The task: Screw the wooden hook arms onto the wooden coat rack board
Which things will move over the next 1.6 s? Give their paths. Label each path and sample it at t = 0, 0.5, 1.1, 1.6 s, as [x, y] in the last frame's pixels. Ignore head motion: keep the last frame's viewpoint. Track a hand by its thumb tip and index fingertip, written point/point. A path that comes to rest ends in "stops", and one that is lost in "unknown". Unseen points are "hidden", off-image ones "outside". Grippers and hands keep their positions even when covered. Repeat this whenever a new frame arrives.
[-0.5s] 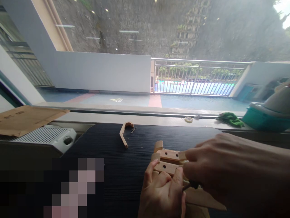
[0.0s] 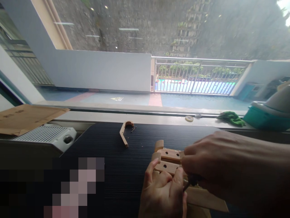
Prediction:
thin dark screwdriver: hidden hidden [197, 187] [191, 190]
wooden coat rack board with hook arms: [181, 179] [183, 183] stops
left hand: [178, 188]/[186, 180] [188, 197]/[187, 187] [187, 194]/[189, 194] [188, 190]/[190, 190]

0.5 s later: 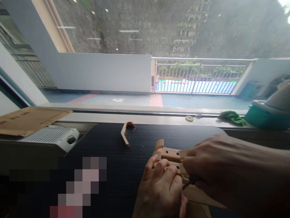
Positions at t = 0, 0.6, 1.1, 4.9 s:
thin dark screwdriver: hidden [191, 179] [186, 183] hidden
left hand: [186, 191]/[185, 182] [185, 189]/[186, 189] [185, 186]/[188, 185] [185, 183]/[186, 183]

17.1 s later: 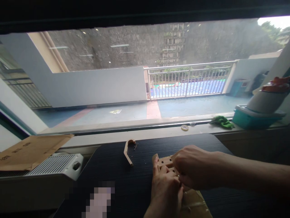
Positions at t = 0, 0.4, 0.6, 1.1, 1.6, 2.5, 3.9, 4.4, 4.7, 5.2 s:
left hand: [183, 184]/[186, 187] [182, 181]/[186, 181] [183, 184]/[186, 188] [182, 181]/[186, 180] [182, 183]/[185, 184] [183, 184]/[186, 185] [184, 185]/[186, 190] [182, 183]/[185, 191] [183, 183]/[186, 185] [183, 185]/[186, 190]
right hand: [184, 179]/[188, 181] [183, 180]/[185, 186] [184, 179]/[187, 182] [184, 183]/[184, 187] [183, 179]/[185, 186] unknown

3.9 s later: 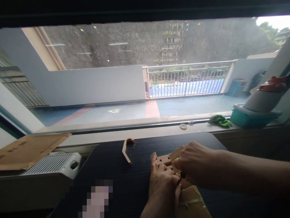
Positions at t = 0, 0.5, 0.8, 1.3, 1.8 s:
right hand: [185, 175]/[184, 179] [181, 171]/[184, 173] [182, 175]/[182, 180] [183, 174]/[184, 179] [181, 178]/[183, 181]

